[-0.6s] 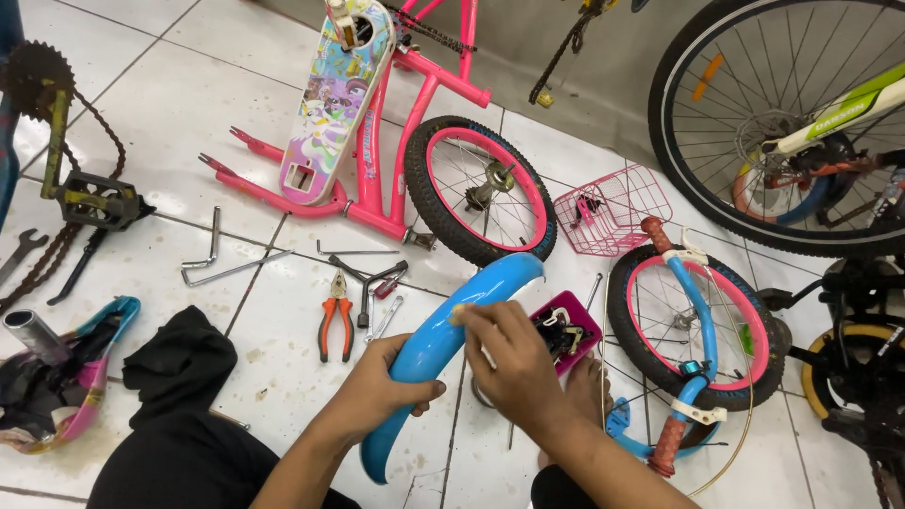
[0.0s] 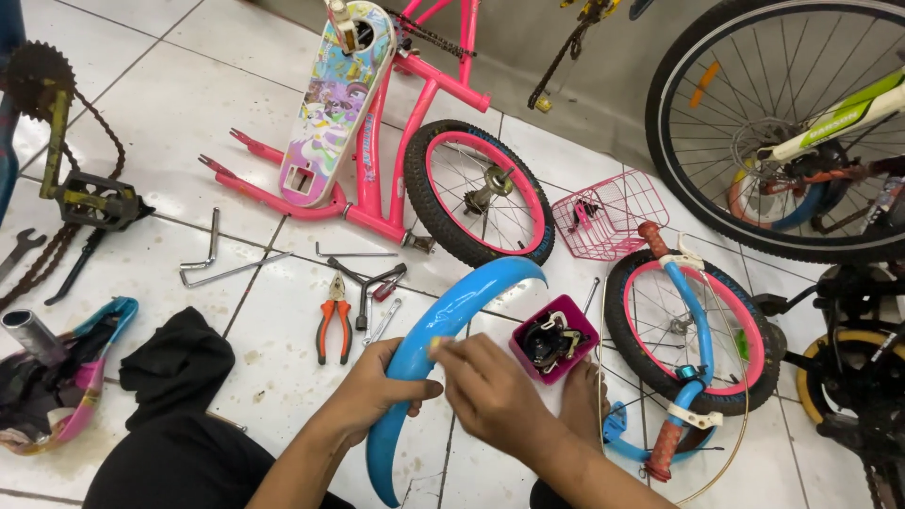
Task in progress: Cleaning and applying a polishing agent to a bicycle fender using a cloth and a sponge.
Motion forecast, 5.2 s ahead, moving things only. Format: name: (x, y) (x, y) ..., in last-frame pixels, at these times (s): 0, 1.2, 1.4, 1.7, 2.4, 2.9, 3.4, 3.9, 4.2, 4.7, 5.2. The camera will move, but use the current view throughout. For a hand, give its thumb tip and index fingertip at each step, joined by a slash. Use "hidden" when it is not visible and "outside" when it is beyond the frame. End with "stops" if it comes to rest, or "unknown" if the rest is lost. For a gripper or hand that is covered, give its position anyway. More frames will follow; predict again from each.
small yellow sponge: (438, 344) (470, 322) (435, 351) (453, 330) (423, 358) (445, 329) (445, 326) (434, 342) (428, 348) (434, 342) (431, 348)
left hand: (430, 392)/(434, 362) (433, 392)/(427, 365) (434, 385)/(429, 352) (437, 388)/(429, 357) (430, 396)/(434, 366) (448, 412)/(443, 360) (447, 420)/(436, 340) (430, 388)/(437, 346) (408, 347)/(441, 350) (405, 342)/(438, 350) (399, 336)/(434, 347)
right hand: (449, 377)/(434, 348) (487, 339)/(487, 323) (437, 379)/(434, 364) (457, 348)/(454, 330) (434, 375)/(429, 362) (452, 349)/(445, 338) (452, 345)/(445, 330) (442, 365)/(432, 348) (438, 366)/(427, 351) (442, 359)/(436, 345) (439, 368)/(431, 352)

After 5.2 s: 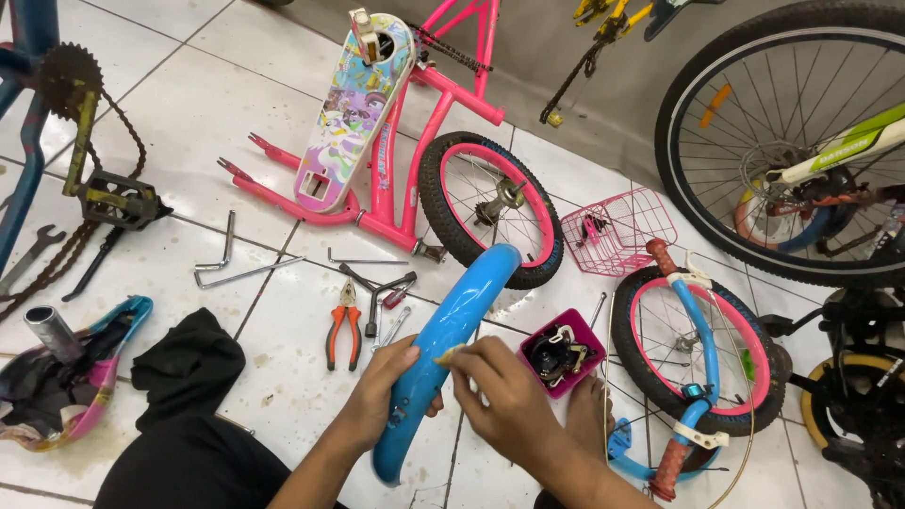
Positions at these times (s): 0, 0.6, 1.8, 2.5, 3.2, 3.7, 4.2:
blue bicycle fender: (437, 349) (439, 351) (447, 351) (454, 350) (477, 321) (464, 283) (454, 311)
small yellow sponge: (447, 356) hidden hidden (472, 328) (506, 303) (470, 320) (428, 336)
left hand: (414, 343)/(447, 354) (414, 340)/(433, 368) (410, 334)/(445, 387) (415, 341)/(450, 363) (437, 403)/(427, 363) (426, 372)/(429, 335) (427, 382)/(422, 343)
right hand: (455, 376)/(447, 360) (428, 420)/(420, 411) (435, 402)/(426, 379) (478, 339)/(479, 329) (515, 308)/(515, 301) (476, 332)/(473, 321) (435, 352)/(433, 339)

